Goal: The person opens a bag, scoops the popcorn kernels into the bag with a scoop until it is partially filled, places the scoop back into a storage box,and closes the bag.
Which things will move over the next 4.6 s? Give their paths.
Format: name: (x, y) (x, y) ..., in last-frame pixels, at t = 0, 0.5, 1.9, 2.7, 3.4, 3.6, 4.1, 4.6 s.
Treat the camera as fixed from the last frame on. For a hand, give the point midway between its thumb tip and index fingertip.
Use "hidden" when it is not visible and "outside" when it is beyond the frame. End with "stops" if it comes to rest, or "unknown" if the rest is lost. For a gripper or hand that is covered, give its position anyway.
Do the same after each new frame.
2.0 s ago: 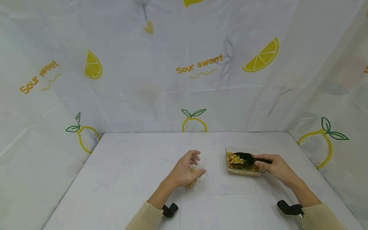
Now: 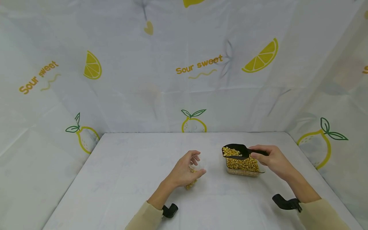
black plastic scoop: (242, 151) (236, 151) (220, 154) (214, 156) (212, 157) (212, 157) (211, 158) (209, 158)
right hand: (254, 153) (249, 152) (231, 154) (225, 156) (222, 158) (222, 158) (220, 159) (219, 159)

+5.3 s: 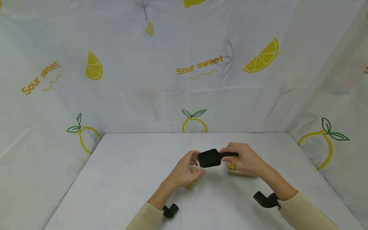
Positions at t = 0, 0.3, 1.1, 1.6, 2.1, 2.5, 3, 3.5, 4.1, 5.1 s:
black plastic scoop: (215, 157) (218, 157) (231, 158) (242, 157) (250, 156) (255, 157) (259, 157) (255, 159) (250, 160) (246, 159)
right hand: (226, 158) (230, 158) (243, 159) (253, 158) (262, 157) (266, 158) (269, 158) (266, 159) (261, 160) (255, 160)

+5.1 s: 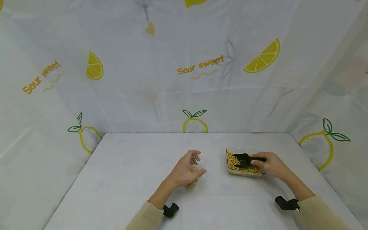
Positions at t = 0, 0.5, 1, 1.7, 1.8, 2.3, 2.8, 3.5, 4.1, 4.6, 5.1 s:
black plastic scoop: (247, 160) (249, 158) (250, 157) (251, 156) (251, 155) (248, 153) (243, 151) (234, 151) (225, 152) (220, 154) (215, 155)
right hand: (255, 160) (259, 159) (261, 159) (262, 156) (262, 156) (260, 153) (255, 151) (245, 151) (236, 153) (230, 155) (226, 156)

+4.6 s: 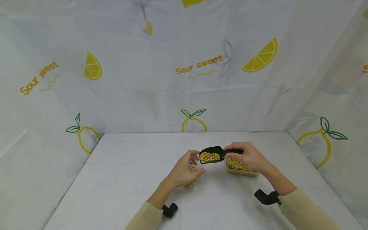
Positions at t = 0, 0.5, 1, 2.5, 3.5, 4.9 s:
black plastic scoop: (219, 153) (214, 155) (211, 156) (209, 158) (225, 156) (252, 159)
right hand: (229, 154) (224, 155) (220, 156) (219, 158) (235, 158) (261, 161)

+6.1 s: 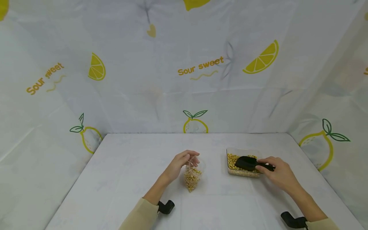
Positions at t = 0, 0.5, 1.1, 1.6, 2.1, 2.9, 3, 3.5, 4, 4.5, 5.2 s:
clear zip bag with popcorn kernels: (193, 176) (193, 176) (192, 176) (192, 173) (194, 172) (199, 176) (199, 176) stops
left hand: (199, 156) (200, 157) (200, 158) (198, 158) (197, 157) (194, 160) (194, 161) (194, 163) (195, 164) stops
right hand: (262, 166) (264, 162) (245, 166) (228, 166) (213, 172) (214, 166) (215, 166) (215, 166) (214, 166) stops

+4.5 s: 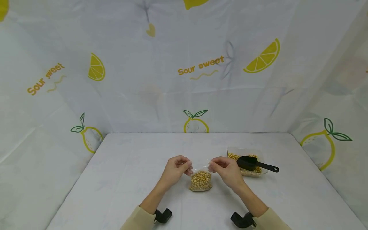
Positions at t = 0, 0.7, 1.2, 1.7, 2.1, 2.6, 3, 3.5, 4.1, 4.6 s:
left hand: (196, 164) (196, 165) (201, 166) (201, 166) (202, 166) (204, 166) (206, 166) (209, 167) (203, 166) (197, 165)

